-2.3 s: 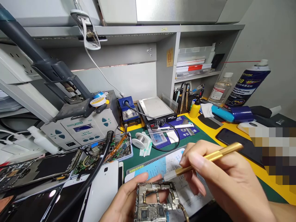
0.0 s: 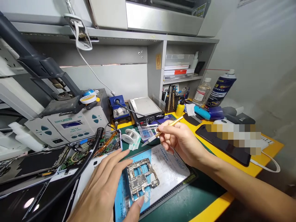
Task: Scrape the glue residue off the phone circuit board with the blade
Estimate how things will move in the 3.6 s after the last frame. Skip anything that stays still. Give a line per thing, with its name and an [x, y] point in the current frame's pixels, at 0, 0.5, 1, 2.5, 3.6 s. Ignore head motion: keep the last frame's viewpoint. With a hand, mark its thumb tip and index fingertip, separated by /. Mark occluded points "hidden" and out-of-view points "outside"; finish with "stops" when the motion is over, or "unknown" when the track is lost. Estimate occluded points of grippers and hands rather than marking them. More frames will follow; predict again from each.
gold-handled scraper blade: [166, 128] [158, 143] [156, 151] [158, 154] [159, 157]
right hand: [155, 129]/[162, 133] [145, 151]/[156, 151] [139, 166]/[149, 161] [142, 161]/[150, 166] [141, 166]/[152, 170]

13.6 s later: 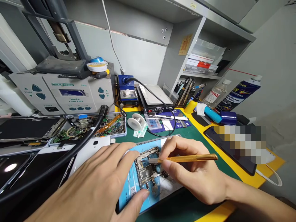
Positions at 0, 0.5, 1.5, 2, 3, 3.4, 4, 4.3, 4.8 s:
left hand: [132, 182]/[138, 152] [131, 183]/[137, 154] [136, 184]/[142, 160] [134, 182]/[140, 157] [132, 182]/[137, 152] [128, 185]/[134, 152] [129, 184]/[134, 151] [127, 188]/[134, 152] [134, 185]/[137, 154]

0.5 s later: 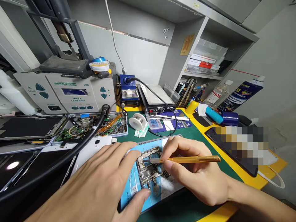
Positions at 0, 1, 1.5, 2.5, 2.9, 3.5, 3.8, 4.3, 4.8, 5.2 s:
left hand: [133, 183]/[139, 153] [137, 183]/[143, 160] [135, 181]/[141, 157] [134, 181]/[138, 152] [129, 184]/[135, 151] [130, 184]/[135, 151] [128, 187]/[135, 151] [135, 184]/[139, 153] [136, 181]/[142, 158] [136, 182]/[142, 158]

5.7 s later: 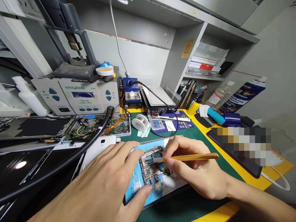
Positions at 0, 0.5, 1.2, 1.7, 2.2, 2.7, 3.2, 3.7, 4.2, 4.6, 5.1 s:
left hand: [140, 178]/[143, 164] [141, 179]/[144, 161] [140, 180]/[143, 164] [140, 181]/[141, 167] [141, 179]/[145, 160] [140, 179]/[143, 164] [146, 185]/[147, 158] [139, 177]/[143, 160] [139, 179]/[143, 162] [139, 180]/[143, 163] [140, 180]/[141, 167]

